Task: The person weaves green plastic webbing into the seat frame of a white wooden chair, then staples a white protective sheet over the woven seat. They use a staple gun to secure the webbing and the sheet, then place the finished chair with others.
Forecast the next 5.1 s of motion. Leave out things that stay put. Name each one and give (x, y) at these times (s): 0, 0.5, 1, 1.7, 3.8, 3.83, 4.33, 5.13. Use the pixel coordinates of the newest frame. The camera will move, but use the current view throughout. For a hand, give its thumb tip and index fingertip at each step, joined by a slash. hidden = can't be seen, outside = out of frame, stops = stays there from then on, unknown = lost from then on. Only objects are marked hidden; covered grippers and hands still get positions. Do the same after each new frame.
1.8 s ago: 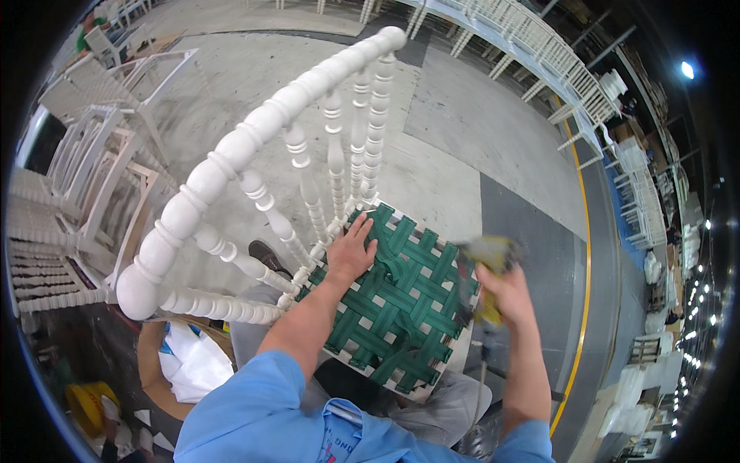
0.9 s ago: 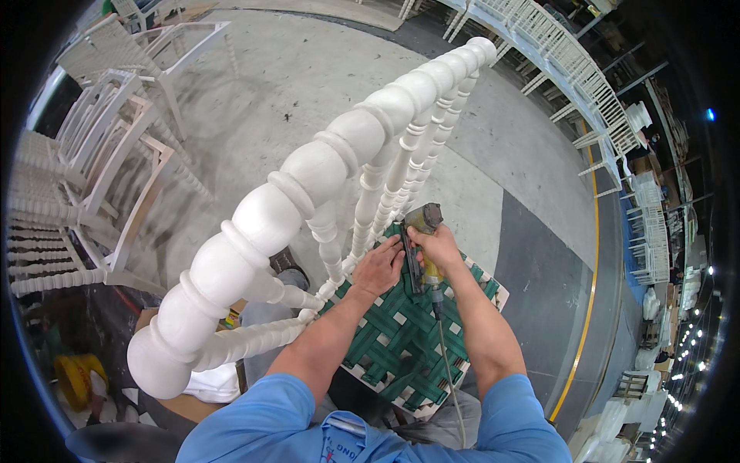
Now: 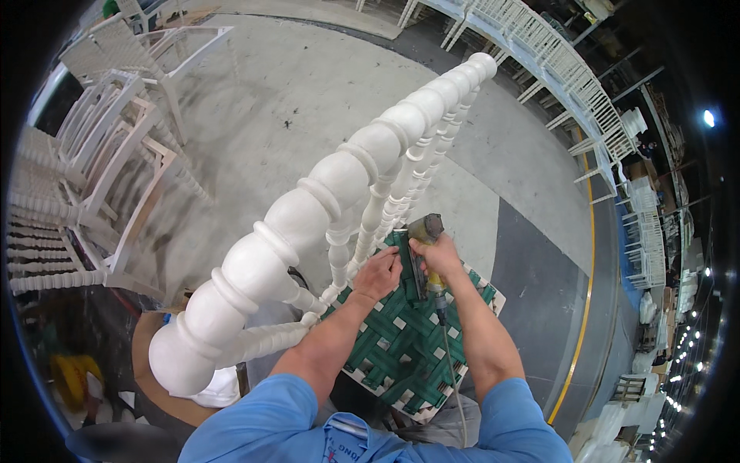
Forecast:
white wooden chair with green woven seat: (361, 284) (361, 284) (380, 250) (387, 257) (386, 266) (387, 268) (386, 260) (389, 258)
yellow pneumatic staple gun: (429, 255) (551, 358) outside outside outside stops
long green webbing strap: (399, 315) (401, 319) (401, 319) (401, 319) (407, 368) (406, 369) (403, 359) (389, 359)
left hand: (401, 255)/(400, 257) (391, 232)/(389, 226) (361, 341)/(348, 347) (359, 313)/(361, 311) (370, 326)/(363, 333) (370, 328)/(363, 334) (378, 331)/(365, 327) (397, 382)/(372, 384)
right hand: (409, 239)/(416, 243) (529, 327)/(526, 323) (509, 454)/(499, 453) (488, 456)/outside (408, 407)/(401, 414) (407, 408)/(400, 416) (399, 393)/(398, 397) (426, 399)/(427, 393)

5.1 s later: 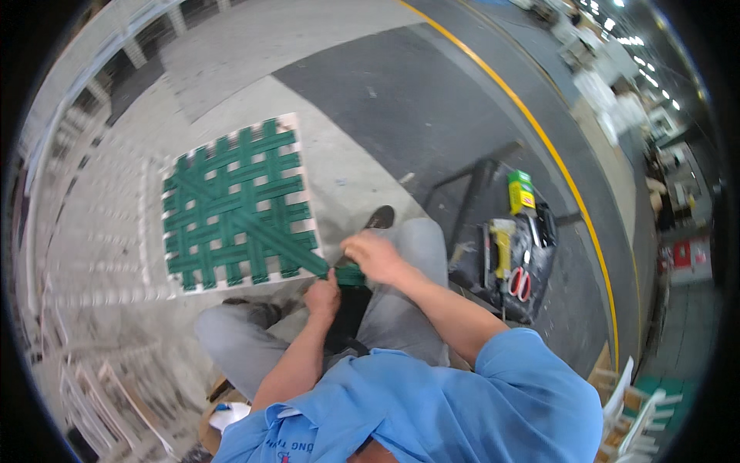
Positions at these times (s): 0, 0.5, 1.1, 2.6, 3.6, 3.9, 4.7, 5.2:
yellow pneumatic staple gun: (499, 245) (515, 249) (340, 247) (357, 244) (357, 249) (452, 214) (504, 252) (504, 252)
scissors with red and white handles: (521, 275) (521, 275) hidden hidden hidden hidden (521, 268) (479, 229)
long green webbing strap: (306, 259) (324, 249) (329, 244) (300, 258) (300, 261) (307, 245) (318, 266) (306, 251)
left hand: (332, 267)/(328, 289) (347, 266)/(341, 285) (352, 269)/(342, 261) (286, 233)/(296, 235) (286, 230)/(300, 233) (314, 249)/(312, 255) (322, 253)/(328, 252) (297, 226)/(308, 228)
right hand: (349, 252)/(346, 246) (512, 251)/(515, 242) (322, 250)/(331, 244) (324, 250)/(333, 246) (321, 263)/(331, 256) (436, 196)/(436, 199) (513, 276)/(526, 261) (469, 231)/(473, 205)

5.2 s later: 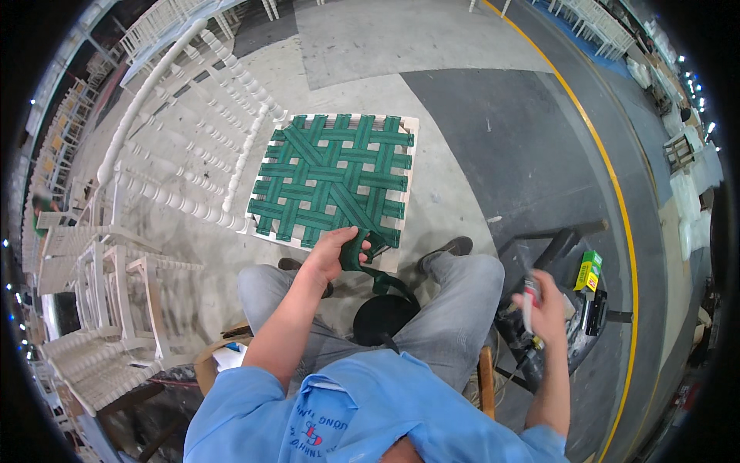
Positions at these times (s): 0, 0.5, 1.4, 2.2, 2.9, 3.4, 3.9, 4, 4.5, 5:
white wooden chair with green woven seat: (283, 174) (283, 174) (292, 168) (269, 165) (300, 180) (292, 175) stops
scissors with red and white handles: (531, 299) (406, 241) (562, 346) hidden hidden (527, 393) stops
long green webbing strap: (356, 252) (369, 259) (398, 274) (328, 269) (302, 306) (291, 296) (351, 253) (349, 247) (314, 256) (319, 242)
left hand: (355, 227)/(365, 232) (372, 238)/(378, 245) (381, 258)/(392, 258) (292, 262)/(293, 257) (281, 290)/(289, 283) (268, 267)/(277, 256) (299, 226)/(300, 223) (308, 232)/(305, 231) (283, 222)/(283, 223) (306, 222)/(308, 228)
right hand: (518, 299)/(533, 273) (413, 249)/(399, 233) (556, 342)/(564, 341) (352, 185)/(352, 179) (388, 254)/(389, 246) (312, 312)/(306, 306) (386, 277)/(390, 278) (390, 256)/(395, 251) (306, 222)/(294, 242) (313, 217)/(301, 235)

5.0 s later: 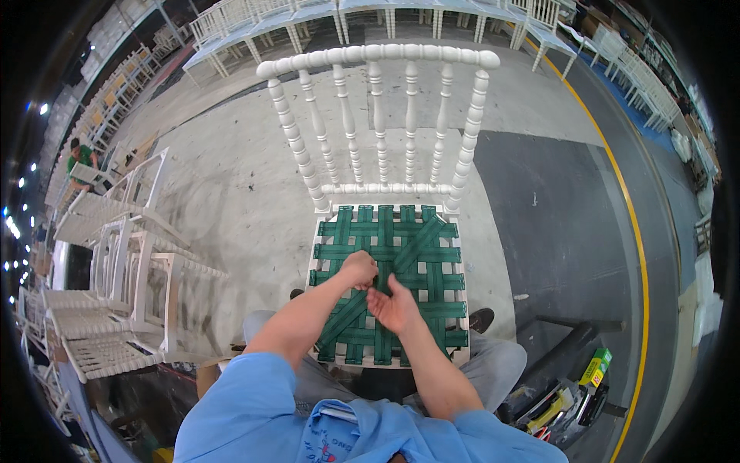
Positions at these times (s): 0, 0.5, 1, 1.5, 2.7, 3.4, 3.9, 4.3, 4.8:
yellow pneumatic staple gun: (550, 409) (550, 409) (550, 409) (550, 409) (550, 409) (570, 385) (368, 208) (337, 211) (335, 211)
long green webbing strap: (387, 292) (370, 267) (363, 265) (362, 265) (392, 291) (399, 287) (412, 270) stops
left hand: (374, 271)/(374, 276) (330, 245)/(336, 252) (324, 269)/(327, 267) (327, 268)/(320, 264) (325, 239)/(325, 226) (341, 233)/(342, 219) (350, 236)/(348, 221) (350, 237)/(347, 222) (349, 239)/(348, 229)
right hand: (392, 270)/(374, 284) (388, 284)/(381, 263) (336, 269)/(335, 260) (335, 258)/(331, 254) (437, 251)/(437, 246) (566, 383)/(576, 373) (389, 213)/(394, 207) (341, 212)/(349, 212) (341, 212)/(348, 216)

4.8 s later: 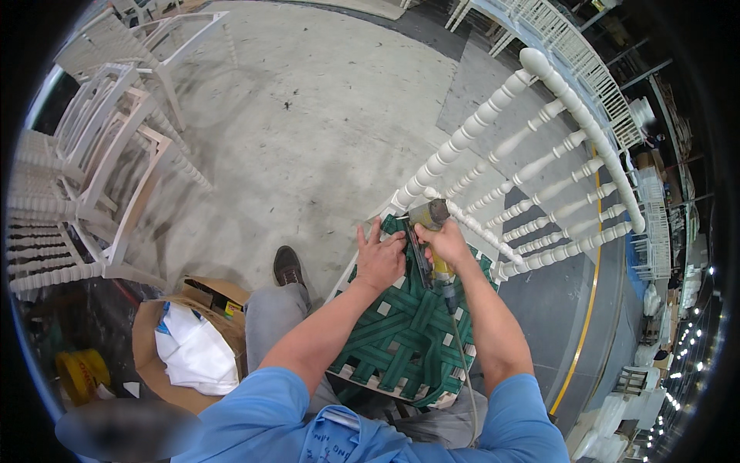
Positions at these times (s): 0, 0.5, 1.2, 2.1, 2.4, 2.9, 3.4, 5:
white wooden chair with green woven seat: (445, 252) (445, 252) (445, 252) (443, 237) (455, 237) (445, 219) (450, 214) (442, 213)
yellow pneumatic staple gun: (434, 240) (428, 242) (460, 261) outside stops
long green webbing strap: (419, 303) (419, 304) (362, 307) (362, 307) (362, 307) (362, 307) (391, 318) (380, 330)
left hand: (399, 252)/(404, 242) (399, 253)/(401, 247) (409, 290)/(413, 290) (350, 309)/(345, 300) (397, 325)/(374, 308) (405, 293)/(382, 282) (408, 357)/(405, 354) (398, 363)/(383, 362)
right hand: (415, 227)/(417, 233) (408, 234)/(415, 241) (439, 241)/(444, 241) (492, 456)/(483, 452) (493, 454)/(484, 454) (488, 384)/(493, 376) (421, 295)/(410, 303) (382, 365)/(383, 363)

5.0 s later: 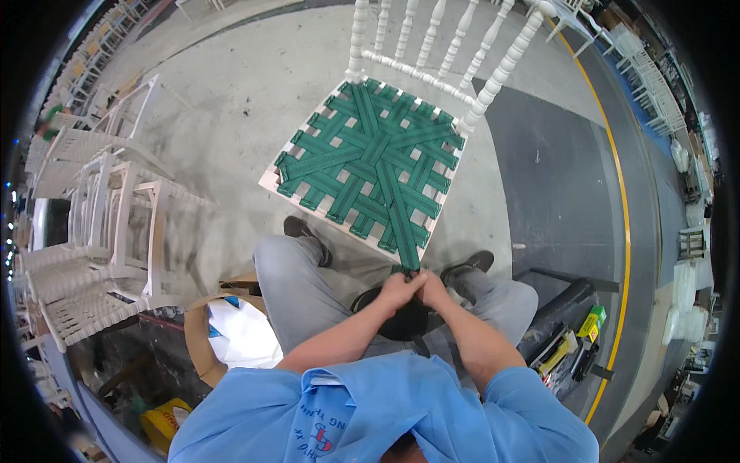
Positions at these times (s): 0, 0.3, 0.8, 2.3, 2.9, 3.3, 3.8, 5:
yellow pneumatic staple gun: (557, 353) (557, 353) (565, 363) (431, 259) (467, 259) (442, 253) (433, 253) (534, 361)
long green webbing strap: (407, 249) (411, 236) (398, 251) (424, 241) (410, 246) (405, 248) (405, 250) (365, 258)
left hand: (419, 261)/(409, 270) (426, 263)/(409, 272) (424, 268)/(406, 278) (421, 269)/(414, 276) (412, 233)/(413, 246) (405, 202)/(411, 211) (403, 200)/(409, 212) (388, 246)/(394, 247)
right hand: (412, 274)/(413, 274) (416, 272)/(414, 270) (563, 362)/(567, 372) (413, 249)/(421, 252) (455, 248)/(455, 252) (425, 243)/(429, 247) (414, 250)/(422, 252) (552, 359)/(550, 364)

